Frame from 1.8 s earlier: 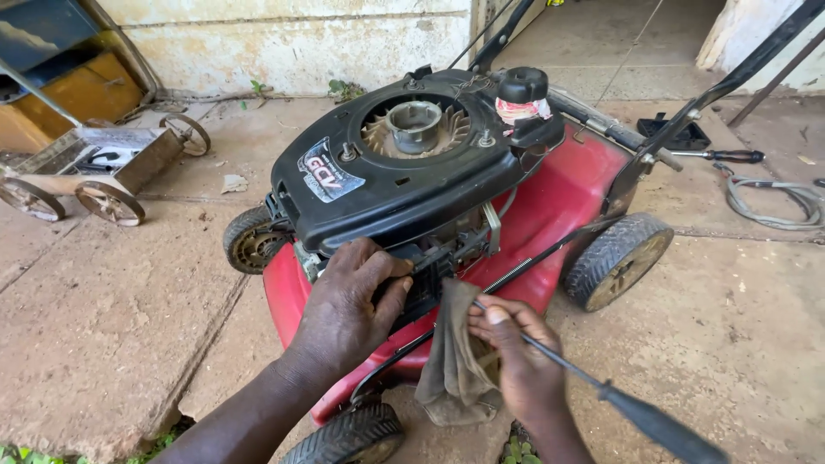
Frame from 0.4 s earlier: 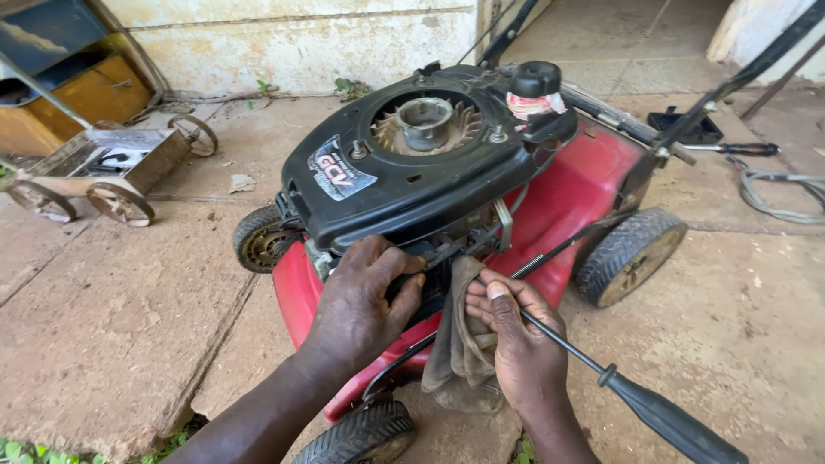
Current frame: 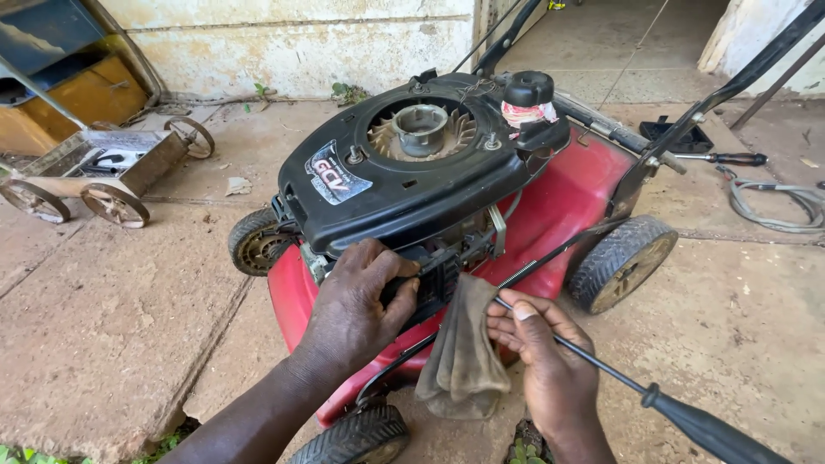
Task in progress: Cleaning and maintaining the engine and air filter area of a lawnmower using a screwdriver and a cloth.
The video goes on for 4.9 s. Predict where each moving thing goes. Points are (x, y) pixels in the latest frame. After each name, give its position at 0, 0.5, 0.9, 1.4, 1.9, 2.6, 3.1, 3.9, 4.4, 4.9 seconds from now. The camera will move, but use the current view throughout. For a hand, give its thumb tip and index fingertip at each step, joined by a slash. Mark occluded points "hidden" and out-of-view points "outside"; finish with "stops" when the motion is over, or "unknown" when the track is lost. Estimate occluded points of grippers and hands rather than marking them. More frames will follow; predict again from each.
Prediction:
black-handled screwdriver: (642, 391) (535, 405) (554, 400) (580, 371) (586, 364) (649, 390) (595, 391) (555, 384) (610, 403) (529, 442)
dirty brown cloth: (462, 354) (446, 346) (446, 350) (450, 341) (450, 344) (477, 363) (461, 360) (453, 363) (463, 376) (451, 374)
right hand: (522, 313)/(502, 299) (461, 308)/(469, 292) (471, 309)/(471, 287) (475, 288)/(473, 272) (479, 282)/(468, 272) (538, 331)/(511, 310) (497, 328)/(475, 309) (480, 318)/(467, 301) (520, 341)/(493, 321) (468, 352)/(465, 325)

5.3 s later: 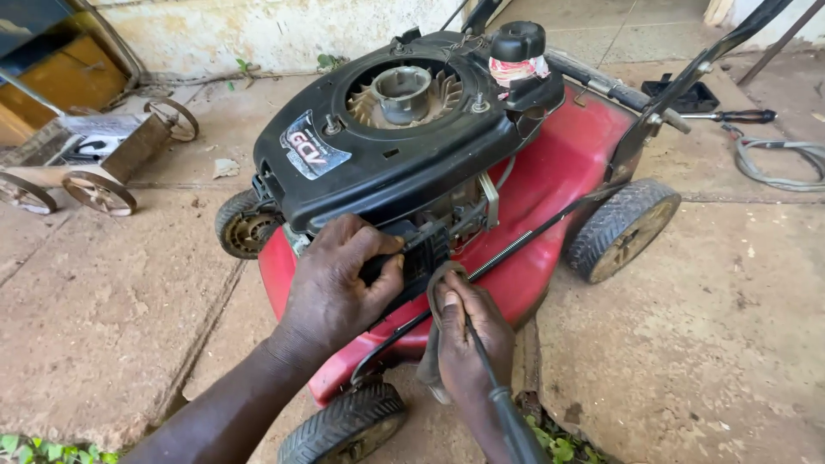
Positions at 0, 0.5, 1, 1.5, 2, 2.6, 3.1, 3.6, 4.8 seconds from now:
black-handled screwdriver: (498, 391) (539, 383) (608, 363) (522, 418) (582, 375) (528, 401) (526, 378) (469, 444) (493, 401)
dirty brown cloth: (434, 335) (442, 335) (454, 347) (443, 344) (445, 347) (416, 358) (388, 375) (372, 353) (367, 369)
left hand: (391, 265)/(389, 253) (390, 263)/(387, 251) (388, 262)/(385, 253) (389, 262)/(386, 251) (384, 256)/(381, 245) (389, 260)/(388, 248) (388, 262)/(391, 249) (386, 263)/(394, 251) (365, 242)/(385, 234)
right hand: (447, 305)/(448, 282) (470, 309)/(454, 285) (518, 314)/(491, 294) (460, 322)/(456, 299) (487, 319)/(460, 301) (434, 339)/(420, 317) (429, 348)/(399, 336) (389, 367)/(376, 337) (389, 340)/(365, 320)

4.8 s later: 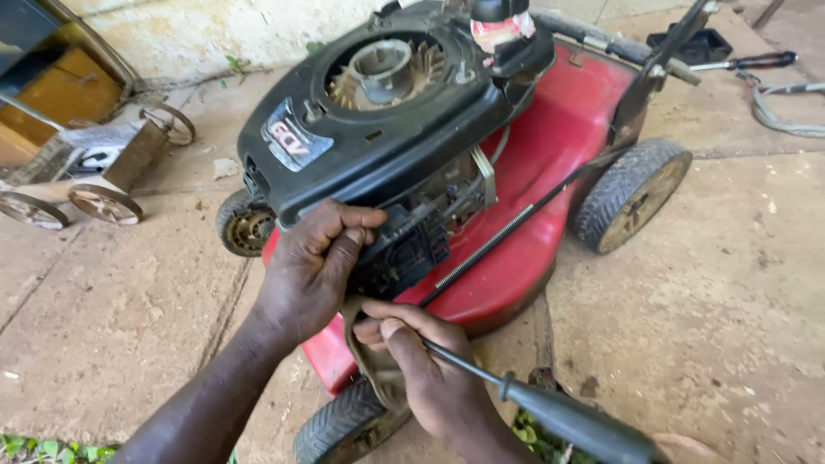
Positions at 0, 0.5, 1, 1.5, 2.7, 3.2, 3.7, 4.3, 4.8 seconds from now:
black-handled screwdriver: (503, 384) (572, 346) (656, 377) (490, 402) (389, 328) (460, 290) (392, 310) (390, 297) (403, 271)
dirty brown cloth: (374, 358) (395, 345) (367, 379) (401, 388) (390, 367) (380, 358) (377, 372) (381, 377) (384, 378)
left hand: (361, 232)/(381, 222) (403, 392)/(375, 353) (333, 309)/(355, 322) (357, 405)/(373, 382) (323, 291)/(330, 269) (323, 292)/(327, 269) (330, 295)/(340, 267) (330, 288)/(339, 261) (329, 287)/(335, 261)
right hand: (394, 328)/(370, 310) (424, 331)/(401, 312) (507, 325)/(465, 361) (423, 371)/(401, 348) (373, 351)/(367, 323) (422, 329)/(404, 316) (362, 355)/(370, 314) (382, 331)/(371, 307) (388, 318)/(375, 302)

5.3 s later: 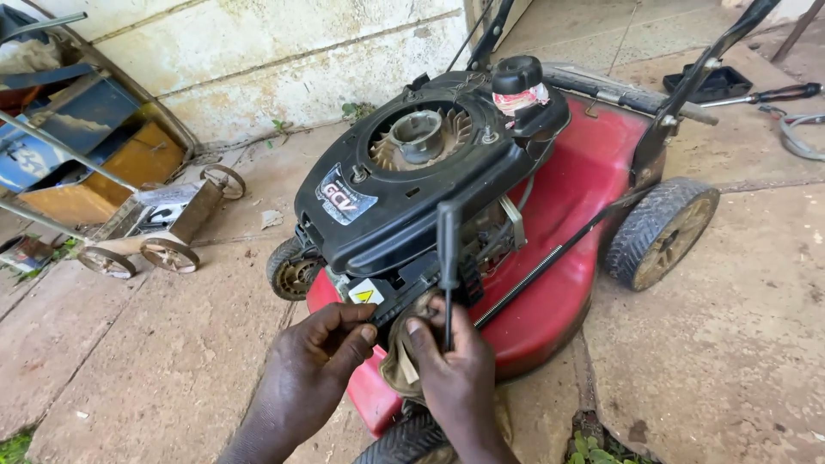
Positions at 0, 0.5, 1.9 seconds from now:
black-handled screwdriver: (449, 286) (458, 308) (570, 324)
dirty brown cloth: (406, 351) (394, 366) (453, 363)
left hand: (369, 341)/(376, 320) (370, 340)/(378, 317) (404, 400)/(417, 357)
right hand: (416, 327)/(427, 305) (406, 334)/(406, 322) (477, 365)/(481, 338)

